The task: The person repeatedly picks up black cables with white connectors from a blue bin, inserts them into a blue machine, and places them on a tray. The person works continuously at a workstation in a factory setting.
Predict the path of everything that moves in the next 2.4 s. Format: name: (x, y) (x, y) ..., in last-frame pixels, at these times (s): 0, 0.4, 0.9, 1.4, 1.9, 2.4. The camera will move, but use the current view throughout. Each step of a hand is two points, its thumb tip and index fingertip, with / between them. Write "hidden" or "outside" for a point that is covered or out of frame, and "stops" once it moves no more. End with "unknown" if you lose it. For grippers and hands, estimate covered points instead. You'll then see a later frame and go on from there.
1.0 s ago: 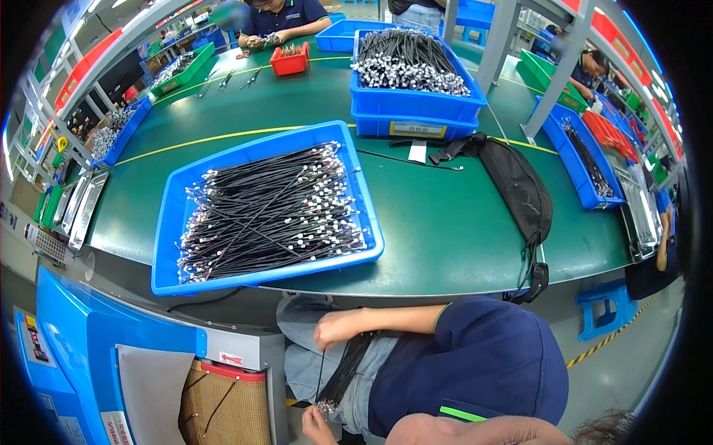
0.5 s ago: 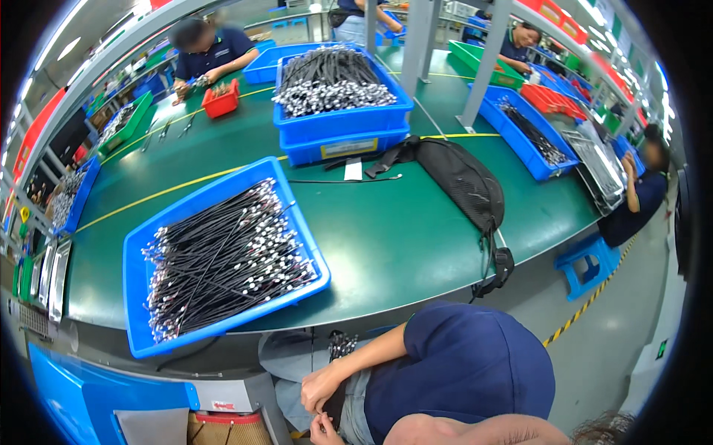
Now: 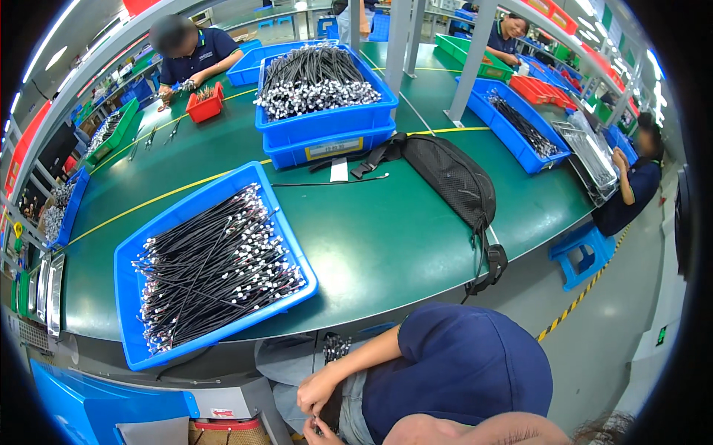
black cable with white connectors: (313, 372) (315, 384) (320, 373) (302, 406) (303, 407) (308, 406)
left hand: (319, 418)/(314, 417) (318, 419)/(314, 418) (324, 423)/(321, 424) outside outside outside
right hand: (320, 417)/(316, 411) (323, 413)/(318, 409) (325, 410)/(321, 408) (302, 370)/(295, 369) (304, 373)/(298, 371) (310, 376)/(304, 374)

